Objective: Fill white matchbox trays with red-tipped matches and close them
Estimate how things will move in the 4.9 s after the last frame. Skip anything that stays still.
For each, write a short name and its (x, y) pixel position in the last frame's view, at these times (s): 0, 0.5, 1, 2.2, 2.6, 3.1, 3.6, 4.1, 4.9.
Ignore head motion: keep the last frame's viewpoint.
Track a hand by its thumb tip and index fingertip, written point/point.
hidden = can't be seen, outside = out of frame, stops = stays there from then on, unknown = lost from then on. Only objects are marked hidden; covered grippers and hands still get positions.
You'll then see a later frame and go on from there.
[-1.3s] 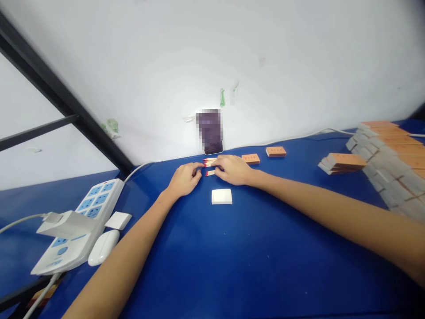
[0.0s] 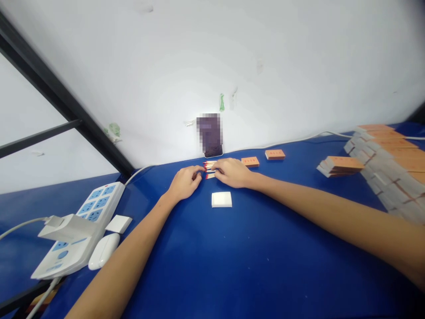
left hand: (200, 175)/(206, 171) (200, 174)/(207, 170) (202, 174)/(208, 168) (209, 180)/(208, 176) (210, 177)/(209, 177) (211, 176)/(208, 175) (214, 177)/(209, 173) (212, 178)/(207, 177) (210, 178)/(207, 179)
right hand: (216, 172)/(213, 172) (216, 171)/(211, 170) (215, 172)/(211, 170) (216, 174)/(217, 178) (216, 177)/(218, 179) (215, 175)/(218, 175) (214, 176)/(216, 176) stops

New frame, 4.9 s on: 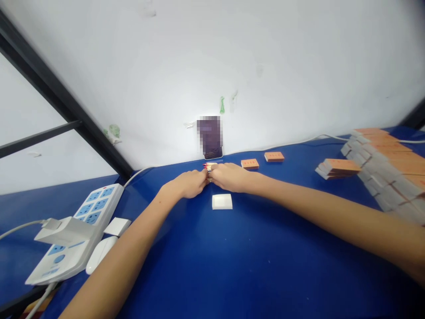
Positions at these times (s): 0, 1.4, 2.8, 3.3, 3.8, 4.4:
bunch of red-tipped matches: (210, 178) (211, 179) (220, 197) (221, 197) (221, 199) (223, 201)
left hand: (211, 180)/(207, 181) (211, 182)/(209, 183) (220, 204)/(209, 204) (220, 207)/(215, 205) (217, 209)/(218, 207) (220, 208)/(218, 203)
right hand: (214, 178)/(214, 179) (214, 181)/(216, 180) (227, 205)/(224, 205) (232, 203)/(227, 205) (232, 199)/(225, 204) (228, 190)/(224, 193)

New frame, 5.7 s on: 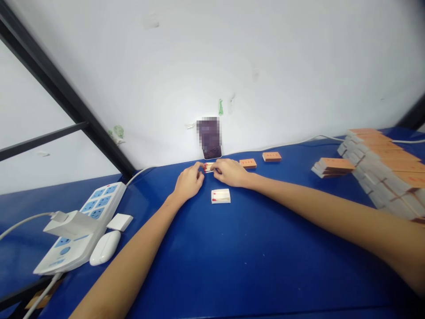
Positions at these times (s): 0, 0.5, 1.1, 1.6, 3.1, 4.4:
left hand: (202, 173)/(205, 169) (200, 173)/(197, 182) (198, 173)/(200, 174) (199, 173)/(203, 171) (201, 173)/(206, 170) (201, 173)/(206, 169)

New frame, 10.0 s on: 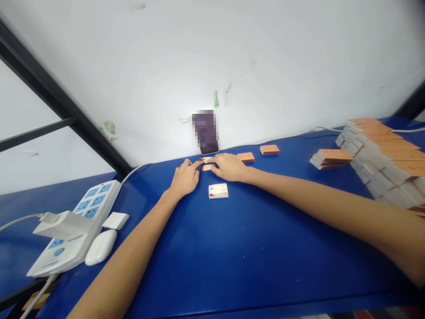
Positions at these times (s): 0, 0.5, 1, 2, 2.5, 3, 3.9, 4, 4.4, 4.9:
bunch of red-tipped matches: (207, 167) (208, 167) (207, 167) (207, 169) (208, 168) (208, 168) (216, 185) stops
left hand: (196, 170)/(203, 162) (198, 170)/(204, 161) (201, 169)/(204, 167) (206, 169)/(205, 171) (207, 170)/(203, 170) (208, 170)/(205, 170) (219, 193)/(209, 196) (219, 194)/(209, 195) (214, 196)/(214, 194) (212, 194)/(214, 193)
right hand: (213, 165)/(207, 163) (213, 166)/(207, 162) (211, 166)/(212, 169) (210, 170)/(214, 171) (214, 168)/(210, 168) (213, 168)/(212, 167) (224, 187)/(229, 187) (225, 188)/(229, 188) (226, 194)/(229, 194) (226, 191)/(229, 192)

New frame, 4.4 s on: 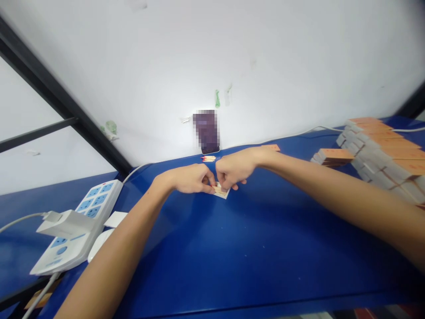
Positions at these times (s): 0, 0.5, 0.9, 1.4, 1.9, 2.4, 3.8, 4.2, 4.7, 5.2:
bunch of red-tipped matches: (209, 159) (209, 159) (209, 159) (209, 159) (209, 159) (205, 160) (209, 170) stops
left hand: (215, 195)/(215, 193) (213, 193)/(215, 192) (213, 190)/(212, 192) (212, 187)/(211, 188) (199, 167)/(200, 164) (200, 167)/(200, 159) (195, 165)/(196, 175) (196, 170)/(196, 181) stops
right hand: (227, 193)/(230, 193) (228, 190)/(230, 191) (225, 193)/(230, 191) (222, 186)/(225, 189) (216, 162)/(214, 158) (208, 159)/(213, 163) (216, 169)/(209, 171) (216, 170)/(209, 172) stops

